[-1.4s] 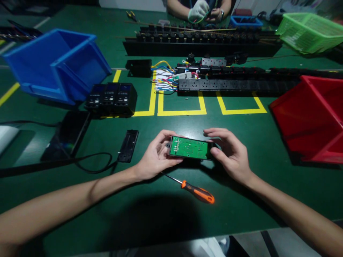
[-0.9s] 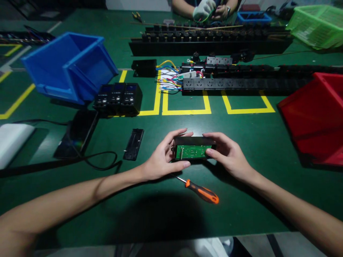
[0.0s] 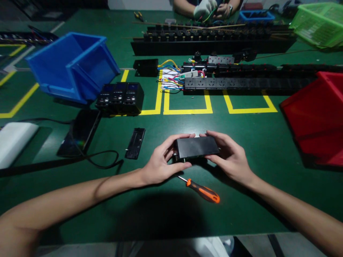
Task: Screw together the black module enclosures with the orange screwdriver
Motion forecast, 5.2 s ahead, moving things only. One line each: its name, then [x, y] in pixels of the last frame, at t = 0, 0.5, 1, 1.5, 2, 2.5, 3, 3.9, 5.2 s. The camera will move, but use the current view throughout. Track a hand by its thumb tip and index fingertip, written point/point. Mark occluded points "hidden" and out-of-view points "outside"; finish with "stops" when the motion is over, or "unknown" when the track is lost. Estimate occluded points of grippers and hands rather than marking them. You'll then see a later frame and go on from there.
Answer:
black module enclosure with green circuit board: [196, 148] [199, 148] [196, 163] [195, 162] [199, 146] [194, 148] [194, 149] [196, 149] [191, 158]
left hand: [191, 167]/[189, 137] [190, 166]/[187, 136] [188, 182]/[181, 170] [188, 181]/[181, 175] [189, 157]/[177, 140] [187, 152]/[179, 138] [187, 153]/[179, 135] [188, 152]/[185, 130] [187, 155]/[190, 134]
right hand: [204, 158]/[207, 134] [208, 158]/[213, 137] [209, 165]/[212, 149] [207, 163]/[209, 146] [209, 157]/[217, 131] [212, 152]/[208, 140] [208, 154]/[207, 140] [205, 171]/[200, 146] [198, 184]/[196, 146]

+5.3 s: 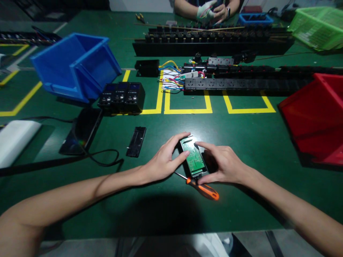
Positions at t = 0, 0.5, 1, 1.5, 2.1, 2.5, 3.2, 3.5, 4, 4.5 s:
black cover plate: [137, 141] [137, 141] [137, 141] [137, 141] [136, 142] [146, 139] [149, 143] [153, 146] [147, 141] [181, 134]
left hand: [189, 154]/[191, 134] [189, 154]/[191, 133] [189, 154]/[190, 131] [179, 142]/[183, 121] [144, 155]/[132, 128] [141, 149]/[136, 129] [146, 159]/[144, 138] [141, 150]/[145, 140] [145, 147]/[144, 146] [187, 150]/[179, 143]
right hand: [198, 184]/[196, 144] [198, 177]/[196, 138] [197, 175]/[197, 138] [196, 171]/[196, 139] [196, 170]/[196, 140] [196, 169]/[196, 140] [196, 170]/[196, 140] [197, 169]/[196, 140] [196, 170]/[195, 140] [201, 165]/[200, 142]

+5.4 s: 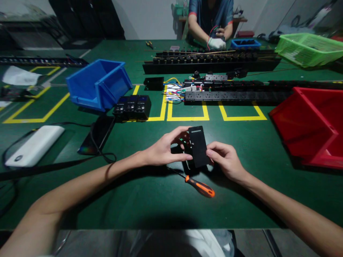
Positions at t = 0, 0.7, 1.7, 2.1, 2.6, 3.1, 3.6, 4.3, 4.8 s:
black module enclosure with green circuit board: [190, 158] [189, 153] [189, 154] [189, 153] [190, 153] [190, 154] [190, 154] [190, 154] [185, 154]
black cover plate: [198, 146] [200, 139] [190, 149] [189, 148] [190, 148] [190, 149] [190, 150] [190, 150] [185, 149]
left hand: [191, 158]/[196, 130] [182, 157]/[193, 127] [180, 159]/[183, 130] [179, 157]/[181, 140] [179, 158]/[181, 141] [179, 157]/[182, 142] [179, 157]/[181, 142] [180, 157]/[183, 141] [177, 152]/[180, 137]
right hand: [205, 151]/[206, 157] [207, 141]/[207, 147] [202, 147]/[199, 151] [202, 147]/[200, 145] [199, 159]/[197, 145] [199, 160]/[196, 146] [199, 160]/[198, 146] [199, 161]/[198, 146] [199, 163]/[194, 146]

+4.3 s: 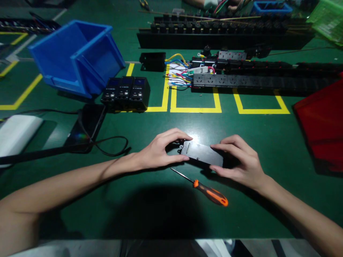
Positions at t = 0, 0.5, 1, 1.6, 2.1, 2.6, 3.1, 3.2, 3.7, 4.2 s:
black module enclosure with green circuit board: [200, 157] [194, 156] [199, 152] [193, 162] [193, 162] [193, 163] [193, 163] [193, 163] [176, 152] [171, 150]
black cover plate: [202, 153] [196, 152] [199, 149] [195, 156] [195, 157] [195, 158] [195, 159] [195, 159] [186, 146] [183, 147]
orange and black screwdriver: [207, 191] [207, 191] [207, 191] [207, 191] [207, 191] [207, 191] [207, 191] [207, 191] [207, 191] [213, 178]
left hand: [188, 160]/[193, 141] [184, 154]/[189, 136] [189, 170]/[196, 142] [188, 174]/[190, 146] [188, 174]/[190, 147] [189, 175]/[190, 148] [186, 176]/[191, 152] [187, 176]/[190, 152] [178, 145]/[177, 129] [174, 137]/[181, 123]
right hand: [212, 165]/[212, 148] [212, 167]/[207, 148] [203, 160]/[211, 127] [203, 165]/[203, 151] [202, 167]/[200, 157] [203, 168]/[198, 159] [203, 168]/[198, 159] [203, 168]/[198, 159] [209, 173]/[218, 170] [217, 184]/[213, 182]

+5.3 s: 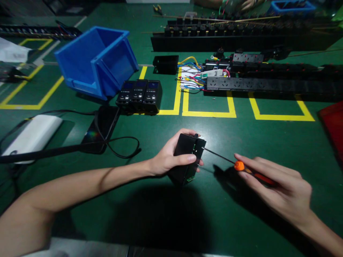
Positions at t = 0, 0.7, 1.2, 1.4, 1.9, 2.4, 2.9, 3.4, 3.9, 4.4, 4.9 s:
black module enclosure with green circuit board: [185, 158] [187, 159] [186, 160] [186, 160] [187, 161] [187, 164] [187, 165] [187, 166] [187, 166] [186, 166] [184, 164]
black cover plate: [196, 157] [198, 155] [198, 156] [198, 156] [198, 157] [198, 159] [198, 160] [198, 161] [198, 161] [197, 161] [194, 164]
orange and black screwdriver: [247, 170] [241, 172] [246, 179] [245, 178] [242, 178] [239, 176] [242, 177] [242, 177] [237, 177] [243, 179] [246, 173]
left hand: [198, 157]/[196, 137] [202, 160]/[196, 137] [198, 161]/[199, 139] [199, 164]/[199, 135] [197, 169]/[199, 139] [199, 165]/[199, 147] [199, 166]/[199, 148] [201, 167]/[199, 148] [201, 167]/[198, 150] [200, 167]/[198, 149] [198, 157]/[193, 143]
right hand: [241, 176]/[238, 157] [242, 178]/[236, 161] [241, 185]/[237, 179] [239, 185]/[238, 177] [237, 178]/[236, 187] [236, 180]/[235, 171] [231, 181]/[235, 179] [236, 181]/[234, 174] [239, 186]/[235, 184] [232, 181]/[237, 180] [240, 174]/[240, 170]

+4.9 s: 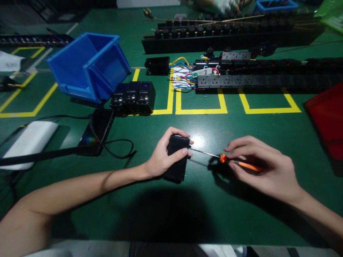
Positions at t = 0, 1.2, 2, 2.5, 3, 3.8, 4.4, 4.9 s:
orange and black screwdriver: [233, 162] [224, 149] [223, 152] [225, 152] [223, 151] [220, 150] [224, 152] [221, 149]
left hand: [189, 152]/[185, 139] [183, 141]/[181, 136] [184, 144]/[183, 136] stops
right hand: [228, 164]/[228, 160] [216, 154]/[212, 151] [218, 158]/[218, 153] [220, 156]/[216, 147] unknown

